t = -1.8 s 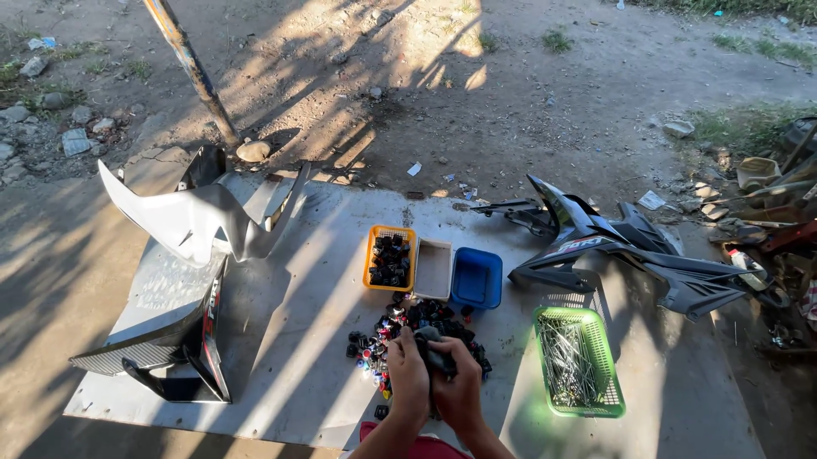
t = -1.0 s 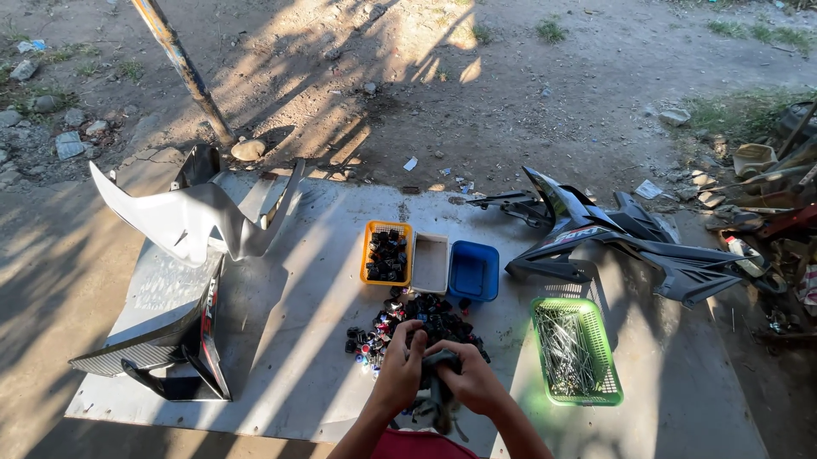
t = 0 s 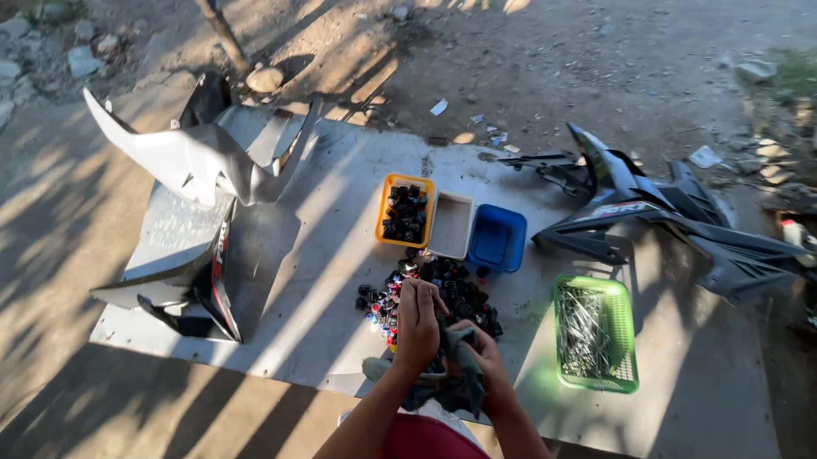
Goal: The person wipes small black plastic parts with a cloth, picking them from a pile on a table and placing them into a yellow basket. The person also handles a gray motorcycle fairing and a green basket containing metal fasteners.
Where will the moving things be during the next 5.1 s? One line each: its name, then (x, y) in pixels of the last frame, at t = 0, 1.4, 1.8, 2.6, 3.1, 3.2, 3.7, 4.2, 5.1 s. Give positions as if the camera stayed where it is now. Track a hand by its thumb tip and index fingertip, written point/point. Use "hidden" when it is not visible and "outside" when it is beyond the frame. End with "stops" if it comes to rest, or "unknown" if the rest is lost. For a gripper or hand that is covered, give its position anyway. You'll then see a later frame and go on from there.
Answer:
gray-green cloth: (456, 370) (441, 336) (443, 315) (471, 339) (458, 350) (462, 350) (466, 367) (467, 364) (472, 312)
small black switch with red tip: hidden hidden (423, 302) hidden hidden hidden (447, 337) (444, 334) (434, 281)
left hand: (423, 285)/(435, 294) (419, 299)/(412, 288) (429, 287)/(425, 282) (467, 336)/(467, 327) (453, 337)/(456, 327) (457, 338)/(464, 326) (455, 351)/(459, 324) (451, 341)/(450, 332) (450, 268)/(447, 268)
right hand: (458, 343)/(450, 334) (462, 318)/(455, 322) (455, 310)/(461, 300) (475, 352)/(464, 339) (462, 356)/(454, 346) (470, 351)/(462, 345) (477, 344)/(470, 336) (489, 347)/(478, 340) (488, 302)/(489, 292)

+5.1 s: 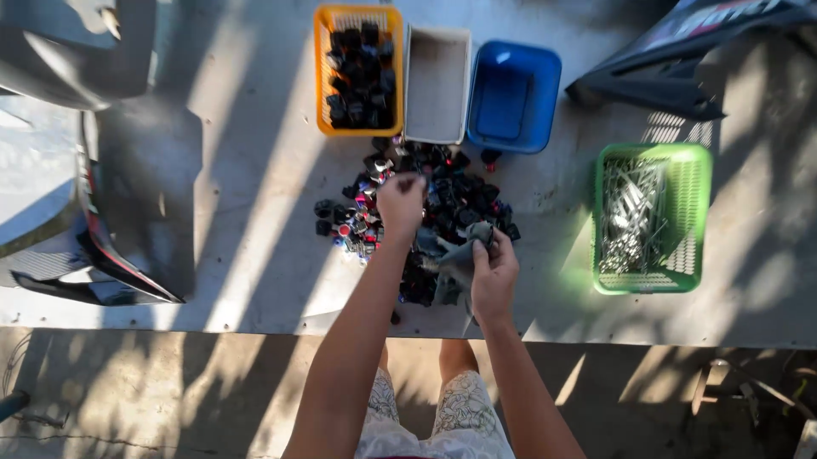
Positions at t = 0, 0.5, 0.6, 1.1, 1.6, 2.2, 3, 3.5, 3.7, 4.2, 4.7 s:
gray-green cloth: (460, 259) (451, 249) (450, 251) (462, 265) (497, 279) (500, 294) outside outside outside outside outside
small black switch with red tip: (407, 185) (436, 97) stops
left hand: (424, 184)/(420, 182) (434, 206)/(431, 184) (424, 206)/(426, 188) (422, 233)/(426, 224) (493, 243)/(492, 228) (497, 299)/(497, 273) (356, 449)/(419, 413) outside/(428, 458) outside outside outside
right hand: (483, 243)/(484, 225) (476, 239)/(475, 224) (476, 241)/(475, 226) (481, 255)/(484, 238) (512, 279)/(521, 270) (511, 293)/(509, 286) (421, 449)/(416, 448) outside outside outside outside

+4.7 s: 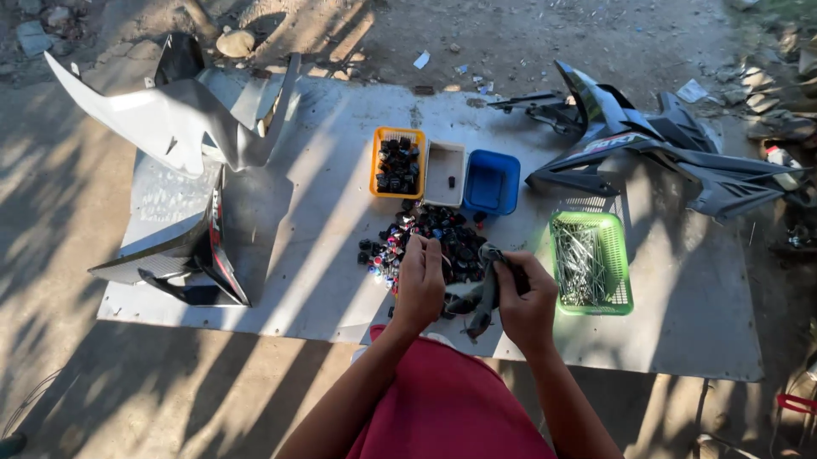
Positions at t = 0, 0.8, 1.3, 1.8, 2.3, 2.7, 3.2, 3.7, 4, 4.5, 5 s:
gray-green cloth: (480, 293) (477, 276) (455, 271) (454, 264) (463, 269) (451, 283) (442, 276) (450, 278) (452, 260) (447, 265) (446, 266)
black plastic switch with red button: hidden (448, 263) (446, 260) (444, 258) (451, 257) (429, 272) (432, 266) (409, 261) (390, 216) hidden hidden
left hand: (429, 241)/(441, 256) (425, 232)/(448, 253) (438, 236)/(448, 260) (426, 223)/(448, 242) (455, 238)/(460, 235) (425, 244)/(427, 242) (427, 245)/(424, 256) (425, 250)/(421, 260) (403, 215)/(395, 215) (405, 179)/(402, 176) (414, 251)/(414, 238)
right hand: (500, 264)/(493, 260) (491, 246)/(485, 242) (466, 254)/(459, 249) (466, 248)/(463, 249) (482, 249)/(476, 247) (459, 263)/(462, 261) (447, 268)/(450, 262) (472, 251)/(470, 254) (473, 252)/(477, 241) (453, 282)/(452, 262) (459, 271)/(455, 262)

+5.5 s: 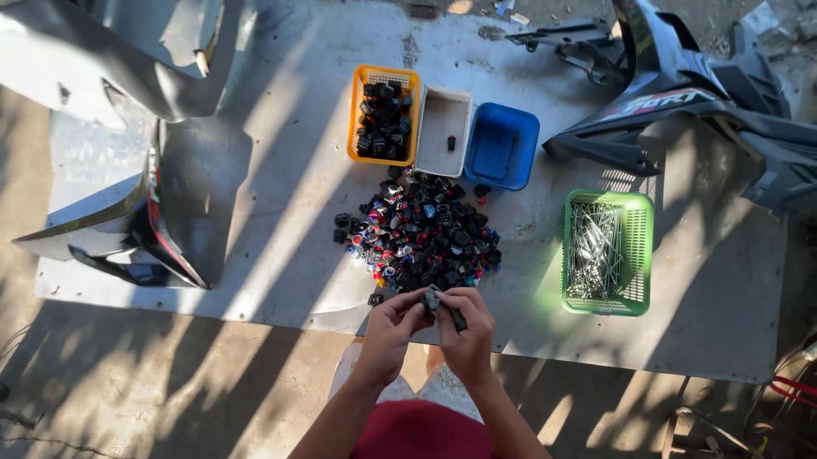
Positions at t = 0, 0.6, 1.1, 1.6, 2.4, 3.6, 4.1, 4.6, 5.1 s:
gray-green cloth: (437, 303) (455, 362) (458, 400) (491, 384) (466, 402) (449, 255) (450, 259) (476, 326) (467, 361)
small black plastic switch: (423, 302) (442, 302) (447, 306) (458, 303) hidden (438, 125) stops
small black plastic switch: hidden hidden hidden hidden hidden hidden (435, 266) (439, 325) (418, 375)
left hand: (421, 310)/(430, 291) (444, 351)/(441, 322) (456, 394)/(458, 364) (448, 392)/(455, 365) (455, 410)/(461, 376) (430, 232)/(424, 222) (446, 269)/(445, 264) (428, 340)/(430, 321) (433, 391)/(428, 376)
right hand: (438, 309)/(438, 298) (468, 350)/(457, 342) (460, 386)/(447, 384) (511, 360)/(501, 354) (471, 394)/(460, 390) (461, 244)/(458, 220) (456, 266)/(449, 254) (486, 339)/(486, 306) (488, 355)/(491, 337)

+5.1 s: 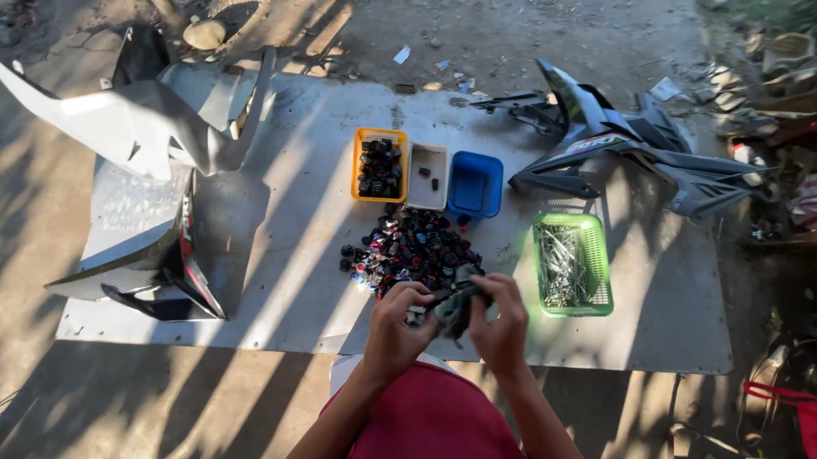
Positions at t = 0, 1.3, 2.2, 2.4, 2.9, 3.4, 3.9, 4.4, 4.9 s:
gray-green cloth: (458, 301) (464, 287) (441, 287) (449, 282) (436, 253) (437, 270) (434, 254) (431, 287) (457, 293)
small black plastic switch: (423, 310) (438, 288) (422, 288) (422, 284) (396, 207) (416, 178) stops
small black plastic switch: hidden hidden hidden hidden hidden hidden (421, 263) (424, 270) (427, 281)
left hand: (434, 318)/(431, 303) (440, 301)/(446, 283) (422, 275)/(419, 283) (413, 274)/(412, 278) (402, 194)/(399, 197) (411, 242)/(406, 233) (420, 265)/(422, 256) (423, 286)/(432, 284) (423, 282)/(430, 276)
right hand: (474, 296)/(474, 279) (481, 284)/(479, 272) (444, 286)/(443, 283) (457, 278)/(459, 276) (458, 256)/(454, 259) (449, 274)/(451, 271) (439, 261)/(440, 251) (433, 290)/(434, 279) (465, 282)/(465, 279)

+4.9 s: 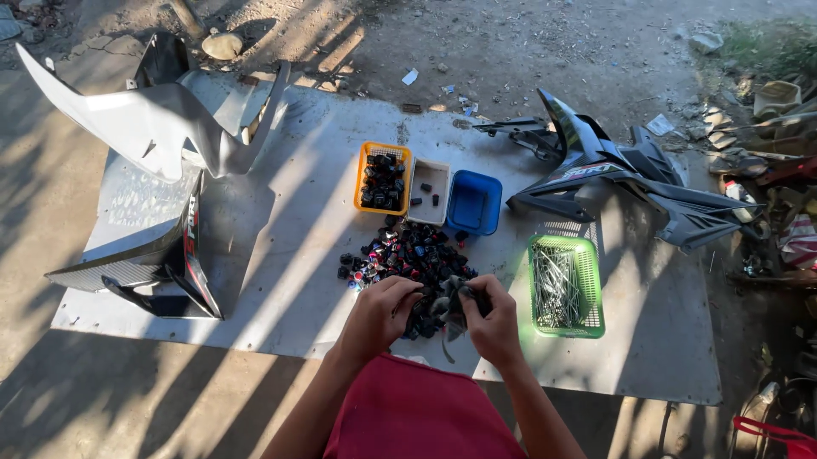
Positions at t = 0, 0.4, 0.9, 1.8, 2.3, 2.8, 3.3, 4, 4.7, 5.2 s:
gray-green cloth: (449, 306) (440, 313) (442, 312) (445, 308) (435, 295) (433, 307) (450, 279) (434, 264) (431, 252) (445, 279)
small black plastic switch: (421, 292) (427, 295) (433, 291) (417, 277) (423, 271) (421, 281) (433, 275) (417, 186) stops
left hand: (418, 294)/(424, 288) (421, 296)/(431, 286) (437, 302)/(438, 287) (417, 278)/(416, 270) (423, 277)/(434, 262) (421, 287)/(426, 276) (433, 275)/(439, 268) (421, 216)/(419, 214) (431, 265)/(433, 248) (439, 301)/(443, 280)
right hand: (458, 296)/(457, 293) (450, 302)/(448, 295) (453, 289)/(451, 286) (460, 296)/(461, 289) (440, 292)/(441, 292) (443, 285)/(439, 281) (459, 271)/(453, 268) (448, 248)/(451, 238) (432, 257)/(430, 248) (460, 283)/(458, 270)

